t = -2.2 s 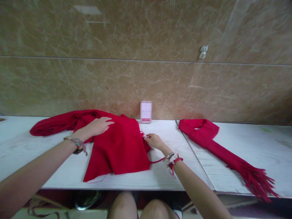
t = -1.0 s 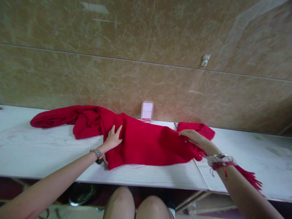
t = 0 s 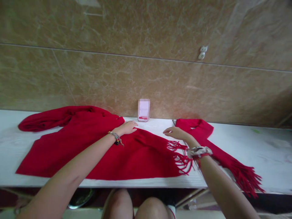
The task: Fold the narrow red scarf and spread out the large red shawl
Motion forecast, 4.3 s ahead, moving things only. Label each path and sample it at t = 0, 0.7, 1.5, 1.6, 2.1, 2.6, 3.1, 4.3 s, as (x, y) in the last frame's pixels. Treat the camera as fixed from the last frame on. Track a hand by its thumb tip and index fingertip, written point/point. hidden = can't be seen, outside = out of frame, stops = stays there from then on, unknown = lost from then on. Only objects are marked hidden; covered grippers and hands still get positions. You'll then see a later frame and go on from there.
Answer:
large red fringed shawl: (94, 143) (103, 142) (100, 144) (100, 143) (99, 144) (99, 144) (100, 143) (98, 144)
left hand: (135, 129)/(137, 127) (138, 132)/(144, 128) (137, 125)/(138, 125) (135, 122)/(138, 121) (145, 136)/(144, 127) unknown
right hand: (165, 136)/(163, 137) (157, 130)/(158, 131) (161, 126)/(158, 124) (159, 128)/(156, 125) (158, 130)/(157, 124) (155, 134)/(155, 128) (153, 136)/(152, 130) (156, 133)/(158, 128)

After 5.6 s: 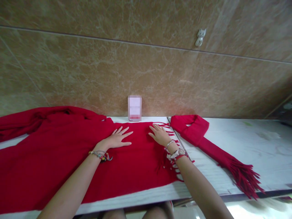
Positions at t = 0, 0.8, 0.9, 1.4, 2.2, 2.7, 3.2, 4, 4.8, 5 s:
left hand: (131, 144)/(132, 133) (131, 143)/(132, 132) (131, 141)/(132, 132) (130, 139)/(131, 130) (129, 138)/(131, 130) (128, 137)/(131, 130) (129, 137)/(132, 130) (134, 147)/(138, 137) stops
right hand: (150, 133)/(151, 126) (154, 129)/(157, 124) (151, 130)/(153, 124) (150, 133)/(151, 126) (156, 147)/(154, 138) (156, 154)/(153, 145) (174, 154)/(168, 154) (168, 162)/(162, 160) (168, 168)/(164, 154) (179, 163)/(174, 149)

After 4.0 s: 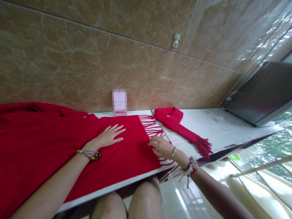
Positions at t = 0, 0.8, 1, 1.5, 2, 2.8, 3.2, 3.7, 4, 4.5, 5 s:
large red fringed shawl: (62, 151) (62, 151) (62, 150) (65, 149) (68, 148) (65, 149) (68, 148) (70, 148) stops
right hand: (154, 147)/(149, 146) (155, 152)/(150, 141) (163, 146)/(158, 136) (163, 151)/(157, 141) (163, 152)/(155, 146) (140, 129)/(139, 123) (146, 126)/(143, 126) (147, 126)/(144, 127) (152, 124)/(151, 125) (148, 124)/(145, 121) (144, 127)/(142, 125)

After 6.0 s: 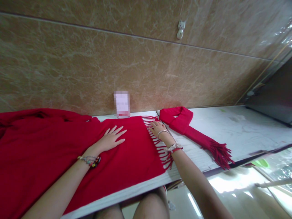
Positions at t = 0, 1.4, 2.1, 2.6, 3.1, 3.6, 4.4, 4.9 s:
large red fringed shawl: (65, 157) (109, 142) (109, 142) (73, 153) (66, 157) (67, 157) (75, 151) (78, 150)
narrow red scarf: (193, 134) (193, 131) (203, 128) (203, 131) stops
right hand: (149, 128)/(150, 123) (177, 130)/(177, 123) (189, 125)/(188, 120) (145, 126)/(146, 119) (144, 123)/(145, 118) (143, 124)/(141, 120) (151, 137)/(149, 130) (147, 128)/(145, 122)

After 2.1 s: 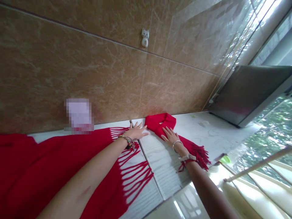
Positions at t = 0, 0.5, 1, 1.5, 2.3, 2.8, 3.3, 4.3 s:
large red fringed shawl: (41, 179) outside outside outside outside outside outside outside
left hand: (148, 134)/(146, 126) (91, 146)/(90, 136) unknown
right hand: (162, 135)/(162, 129) (110, 142)/(113, 132) (112, 137)/(114, 131) (109, 139)/(109, 133) (118, 156)/(117, 145) (113, 144)/(113, 135) (123, 137)/(126, 130) (106, 153)/(107, 142)

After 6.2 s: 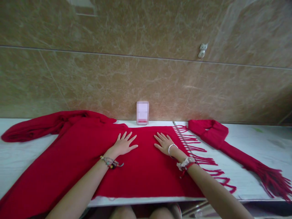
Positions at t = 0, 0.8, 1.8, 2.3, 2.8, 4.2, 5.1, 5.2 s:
large red fringed shawl: (94, 155) (89, 154) (97, 161) (98, 166) (99, 166) (99, 166) (102, 160) (102, 160)
left hand: (137, 145)/(136, 136) (128, 132)/(125, 125) (101, 149)/(109, 138) (101, 155)/(108, 143) (92, 173)/(103, 149) (105, 157)/(107, 140) (117, 143)/(117, 131) (117, 143)/(117, 131)
right hand: (154, 144)/(154, 136) (142, 147)/(142, 137) (111, 184)/(103, 168) (116, 190)/(104, 181) (122, 186)/(112, 176) (124, 156)/(121, 148) (157, 137)/(157, 133) (161, 137)/(160, 133)

